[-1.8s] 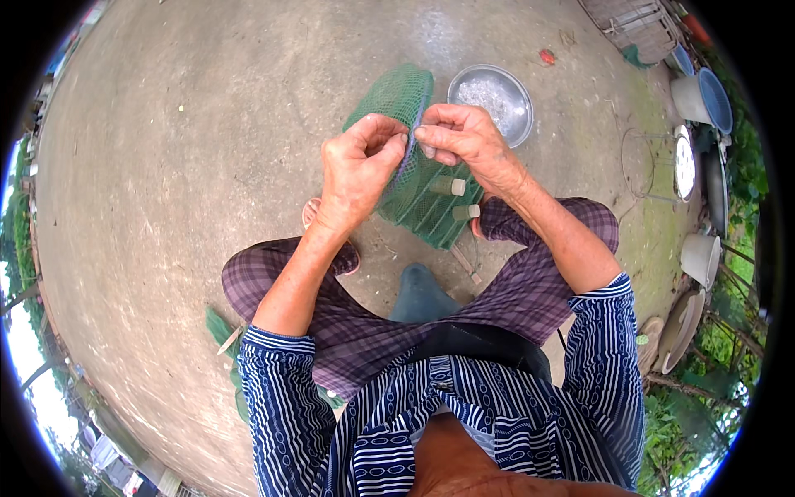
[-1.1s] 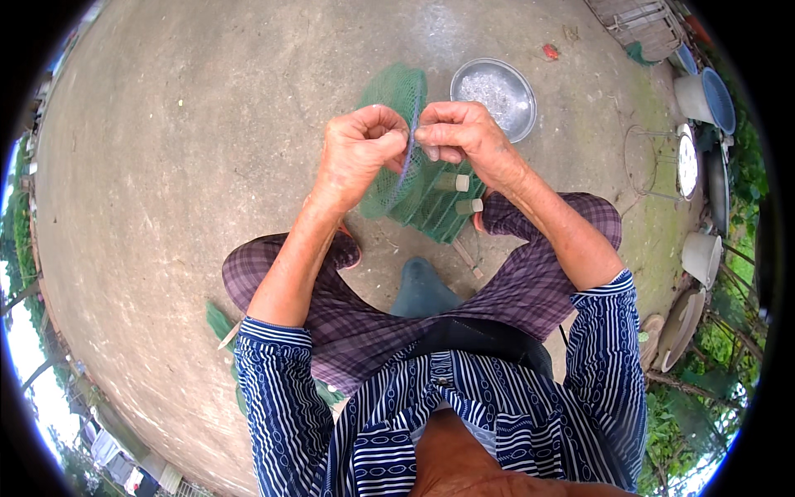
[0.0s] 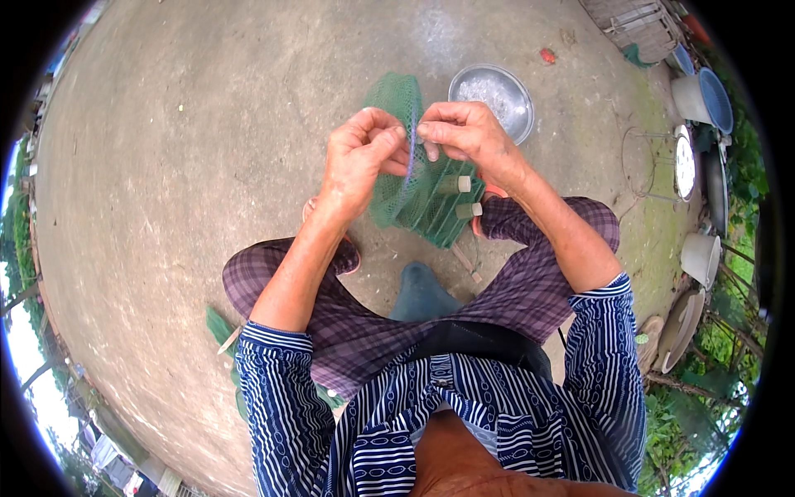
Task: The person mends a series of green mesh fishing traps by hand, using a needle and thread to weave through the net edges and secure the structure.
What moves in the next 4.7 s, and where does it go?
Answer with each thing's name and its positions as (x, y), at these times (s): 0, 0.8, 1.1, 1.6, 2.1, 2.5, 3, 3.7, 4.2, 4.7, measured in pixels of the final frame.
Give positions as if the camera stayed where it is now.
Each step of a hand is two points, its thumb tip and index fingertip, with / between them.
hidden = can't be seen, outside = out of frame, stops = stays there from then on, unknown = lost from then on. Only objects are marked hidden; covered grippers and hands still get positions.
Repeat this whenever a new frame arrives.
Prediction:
green mesh fishing trap with blue seam: (414, 169) (421, 162) (421, 168) (418, 169) (419, 165) (426, 164) (434, 168) (438, 169) (433, 166) (433, 160)
sewing needle with thread: (416, 129) (431, 87) (408, 102) (421, 104) (471, 97) (483, 104) (451, 59) (435, 73) (423, 117) (446, 92)
left hand: (399, 126)/(401, 128) (377, 103)/(380, 101) (391, 107)/(393, 105) (400, 126)/(397, 103) (392, 131)/(384, 104) (394, 131)/(392, 108) (409, 139)/(405, 122) (410, 135)/(408, 124) (388, 135)/(390, 122) (401, 145)/(396, 127)
right hand: (427, 133)/(427, 142) (451, 90)/(449, 79) (422, 100)/(421, 90) (433, 108)/(428, 85) (480, 96)/(471, 69) (492, 104)/(472, 74) (461, 51)/(440, 47) (442, 71)/(422, 69) (434, 118)/(424, 118) (450, 90)/(441, 90)

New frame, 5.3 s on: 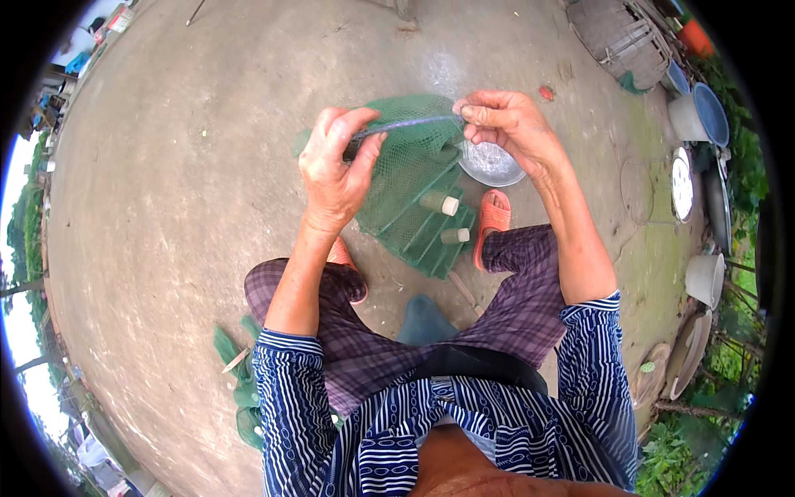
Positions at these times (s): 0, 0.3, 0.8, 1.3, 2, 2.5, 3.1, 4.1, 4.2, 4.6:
green mesh fishing trap with blue seam: (407, 176) (401, 183) (389, 186) (398, 186) (414, 185) (458, 186) (454, 178) (423, 165) (422, 165) (414, 166)
left hand: (380, 136)/(370, 118) (320, 121)/(311, 107) (322, 122)/(324, 112) (353, 132)/(355, 121) (382, 179)/(385, 170) (443, 241)/(449, 220) (429, 224)/(430, 205) (350, 149)/(342, 135) (351, 148)/(343, 134) (345, 141)/(337, 131)
right hand: (466, 110)/(456, 112) (471, 111)/(463, 109) (482, 114)/(472, 108) (493, 116)/(482, 111) (521, 104)/(512, 100) (530, 95)/(527, 97) (535, 85)/(529, 89) (522, 92)/(518, 84) (521, 91)/(517, 84) (514, 97)/(516, 86)

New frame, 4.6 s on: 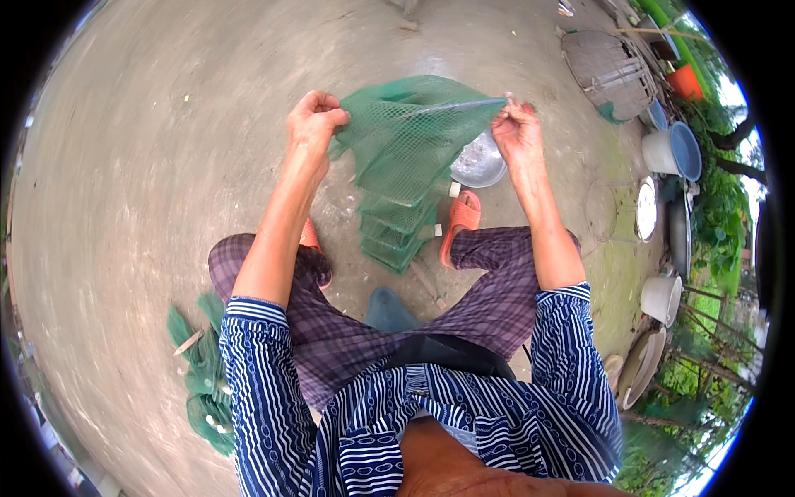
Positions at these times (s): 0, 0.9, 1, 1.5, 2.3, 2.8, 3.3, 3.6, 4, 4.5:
green mesh fishing trap with blue seam: (407, 152) (416, 155) (417, 162) (408, 167) (436, 182) (434, 181) (428, 187) (424, 187) (421, 191) (416, 195)
sewing needle with thread: hidden hidden hidden hidden (445, 132) (444, 138) (433, 135) (428, 132) (422, 134) (421, 136)
left hand: (345, 115)/(339, 103) (357, 112)/(355, 107) (389, 101)/(385, 91) (399, 103)/(399, 97) (416, 159)/(421, 149) (412, 164)/(420, 155) (418, 144)/(418, 141) (418, 136)/(416, 136) stops
right hand: (511, 104)/(514, 95) (505, 104)/(507, 96) (494, 102)/(493, 96) (464, 100)/(459, 96) (457, 129)/(444, 125) (452, 140)/(436, 135) (441, 137)/(433, 133) (438, 130)/(431, 126) (433, 132)/(426, 126) (431, 135)/(423, 129)

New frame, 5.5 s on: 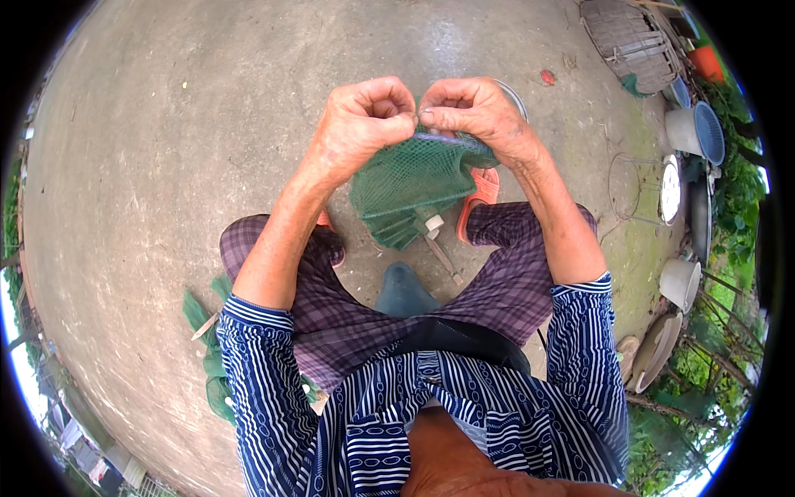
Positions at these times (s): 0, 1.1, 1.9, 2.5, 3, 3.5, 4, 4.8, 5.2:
green mesh fishing trap with blue seam: (412, 181) (402, 159) (409, 169) (408, 169) (408, 171) (415, 169) (439, 169) (422, 156) (413, 154)
sewing needle with thread: (419, 118) (431, 105) (422, 93) (425, 100) (426, 102) (419, 101) (412, 98) (455, 84) (427, 80)
left hand: (409, 122)/(409, 120) (389, 111)/(385, 99) (416, 127)/(412, 114) (416, 122)/(412, 113) (416, 125)/(411, 116) (410, 125)/(406, 117) (403, 119)/(400, 110) (380, 99)/(378, 92) (404, 81)/(403, 70)
right hand: (425, 118)/(421, 119) (438, 108)/(431, 104) (428, 95)/(421, 91) (431, 103)/(425, 103) (430, 108)/(423, 106) (424, 110)/(417, 110) (417, 106)/(412, 107) (462, 90)/(454, 83) (434, 83)/(427, 77)

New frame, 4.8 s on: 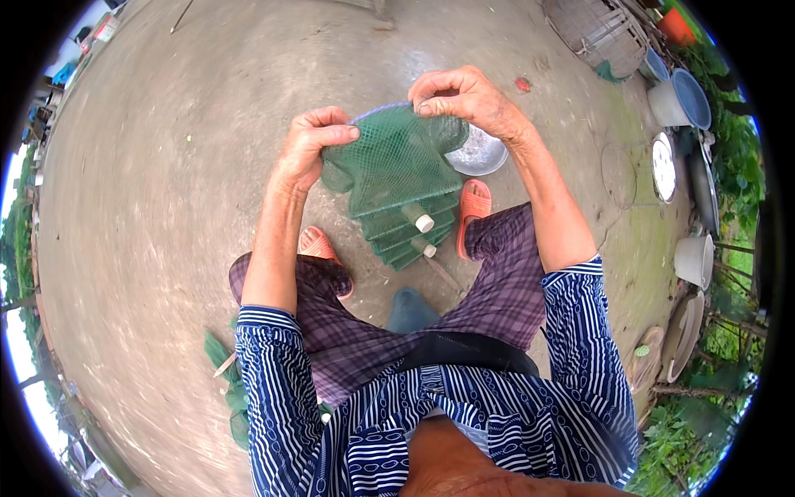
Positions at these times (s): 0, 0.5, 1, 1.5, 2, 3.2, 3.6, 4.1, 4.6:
sewing needle with thread: (415, 108) (390, 110) (392, 103) (394, 105) (394, 112) (393, 114) (392, 117) stops
left hand: (354, 134)/(352, 128) (369, 114)/(368, 105) (363, 118)/(362, 108) (378, 124)/(379, 118) (380, 126)/(381, 119) stops
right hand: (421, 113)/(415, 108) (395, 112)/(390, 107) (398, 107)/(392, 104) (400, 104)/(394, 102) (399, 118)/(396, 116) (398, 118)/(393, 120) (395, 121)/(390, 121) (397, 123)/(390, 125) (400, 124)/(397, 123)

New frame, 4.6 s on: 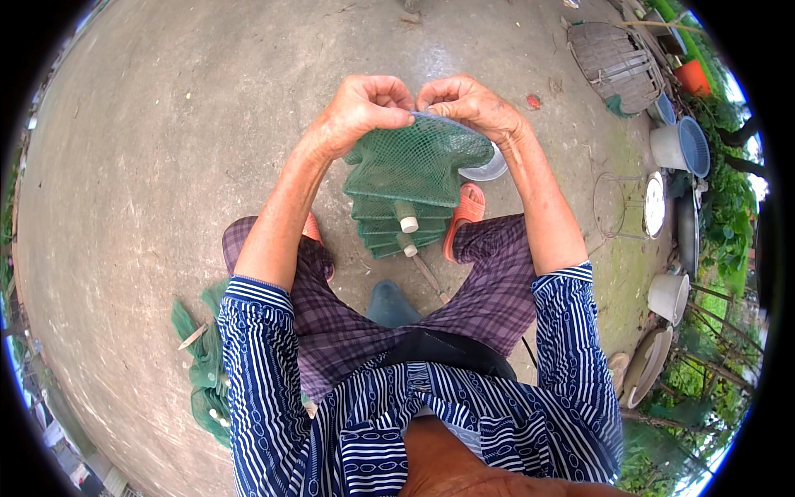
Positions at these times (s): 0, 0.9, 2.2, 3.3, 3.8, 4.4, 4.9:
right hand: (427, 114)/(423, 113) (426, 116)/(419, 116) (423, 115)/(410, 114) (439, 102)/(416, 92) (432, 102)/(409, 86) stops

